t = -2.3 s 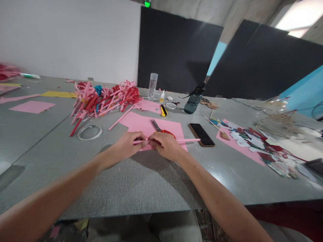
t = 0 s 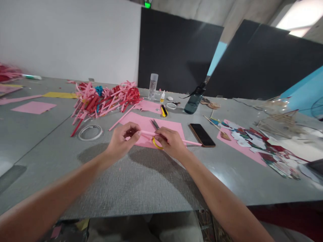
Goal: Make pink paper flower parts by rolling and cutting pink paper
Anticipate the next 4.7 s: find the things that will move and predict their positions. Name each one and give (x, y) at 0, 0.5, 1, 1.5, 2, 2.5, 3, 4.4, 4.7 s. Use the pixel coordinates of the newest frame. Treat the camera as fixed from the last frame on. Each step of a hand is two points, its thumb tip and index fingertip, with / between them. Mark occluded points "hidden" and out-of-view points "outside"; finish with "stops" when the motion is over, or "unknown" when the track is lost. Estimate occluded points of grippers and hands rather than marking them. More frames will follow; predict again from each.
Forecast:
long pink rod: (171, 138) (172, 139) (172, 140) (172, 140) (177, 144) (198, 137) (194, 144) stops
small rolled pink paper: (145, 136) (146, 137) (147, 138) (147, 140) (147, 144) (138, 133) (149, 135) (161, 127) (162, 126)
left hand: (140, 133)/(140, 132) (140, 133)/(140, 131) (143, 136)/(143, 134) (145, 136)/(145, 136) (147, 143)/(148, 145) (134, 129)/(136, 129) (142, 137)/(147, 129) (108, 127)/(99, 128) (102, 127)/(94, 129)
right hand: (155, 136)/(154, 137) (154, 136)/(153, 138) (153, 138)/(151, 138) (152, 139)/(151, 139) (151, 144)/(152, 147) (175, 130)/(173, 130) (157, 133)/(154, 127) (165, 126)/(162, 127) (167, 125)/(163, 126)

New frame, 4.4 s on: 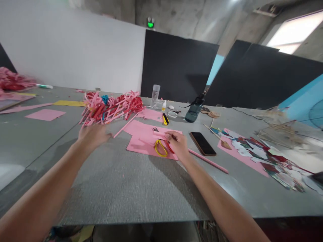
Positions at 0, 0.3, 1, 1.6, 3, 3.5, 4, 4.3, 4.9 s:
white tape roll: hidden (98, 133) (144, 146) (145, 139) (148, 147) (148, 146) (144, 146) (145, 148) (148, 148)
left hand: (113, 134)/(105, 135) (107, 134)/(100, 136) (143, 137)/(135, 145) (146, 137)/(146, 137) (139, 153)/(148, 152) (146, 151)/(145, 151) (143, 138)/(146, 146) (144, 137)/(145, 150) (149, 141)/(144, 149)
right hand: (167, 135)/(164, 135) (168, 134)/(165, 134) (165, 135)/(163, 135) (166, 133)/(164, 134) (170, 137)/(169, 141) stops

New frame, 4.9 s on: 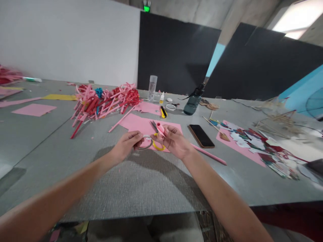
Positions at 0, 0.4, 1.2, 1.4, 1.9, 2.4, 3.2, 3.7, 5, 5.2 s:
small rolled pink paper: (161, 129) (162, 129) (159, 137) (156, 139) (185, 193) (170, 143) (162, 136) (154, 133) (175, 117) (165, 122)
white tape roll: (143, 142) (141, 139) (144, 142) (143, 142) (141, 137) (141, 139) (140, 143) (138, 142) (137, 131) (129, 132)
left hand: (145, 134)/(140, 143) (142, 132)/(137, 141) (151, 143)/(147, 147) (149, 144)/(147, 147) (146, 139)/(144, 140) (149, 140)/(143, 144) (146, 145)/(137, 149) (143, 141)/(137, 145) (129, 138)/(134, 138) (128, 134)/(128, 135)
right hand: (165, 131)/(165, 132) (166, 131)/(166, 133) (163, 135)/(161, 138) (160, 137)/(157, 138) (178, 169)/(169, 178) (171, 140)/(164, 142) (165, 136)/(165, 138) (159, 133)/(159, 135) (175, 119)/(177, 123) (167, 126)/(169, 130)

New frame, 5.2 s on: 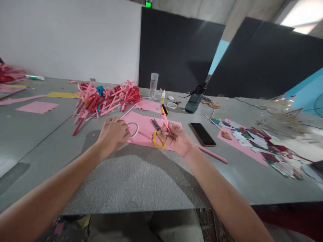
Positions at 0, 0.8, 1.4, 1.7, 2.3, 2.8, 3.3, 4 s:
small rolled pink paper: (165, 120) (159, 133) (152, 142) (152, 141) (154, 134) (150, 141) (145, 158) (145, 146)
white tape roll: (130, 130) (123, 135) (116, 140) stops
short strip of white tape: hidden hidden hidden hidden hidden hidden (143, 132) (148, 136)
left hand: (129, 132)/(128, 132) (143, 143)/(139, 146) (153, 151)/(159, 147) (150, 145)/(158, 145) (145, 139)/(148, 139) (143, 138)/(145, 137) (137, 134)/(141, 133) (143, 138)/(144, 142)
right hand: (168, 124)/(170, 128) (165, 130)/(164, 131) (157, 137)/(154, 139) (157, 136)/(154, 138) (159, 131)/(161, 135) (153, 136)/(154, 138) (149, 151)/(147, 152) (146, 143)/(145, 144)

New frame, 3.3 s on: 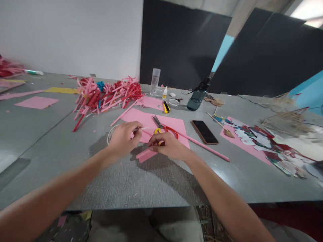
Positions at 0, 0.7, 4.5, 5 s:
small rolled pink paper: (147, 155) (146, 143) stops
short strip of white tape: (144, 128) (149, 133) stops
left hand: (139, 131)/(142, 130) (145, 135)/(146, 139) stops
right hand: (151, 148)/(149, 149) (147, 140)/(147, 141) unknown

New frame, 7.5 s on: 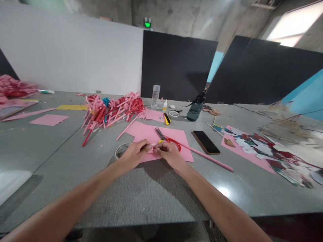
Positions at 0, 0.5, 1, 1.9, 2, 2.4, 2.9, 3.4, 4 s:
short strip of white tape: (153, 145) (154, 147) (155, 148) (151, 146) (152, 145) (145, 142) (154, 145) (160, 151) (159, 151)
left hand: (151, 146)/(151, 151) (152, 148)/(152, 150) (152, 148)/(153, 151) (148, 146)/(149, 146) (148, 145)/(148, 145) (144, 143)/(146, 144) (149, 145)/(157, 142) (155, 151)/(158, 150) (155, 152)/(158, 150)
right hand: (155, 150)/(153, 150) (154, 149)/(153, 151) (155, 149)/(155, 151) (159, 146)/(160, 148) stops

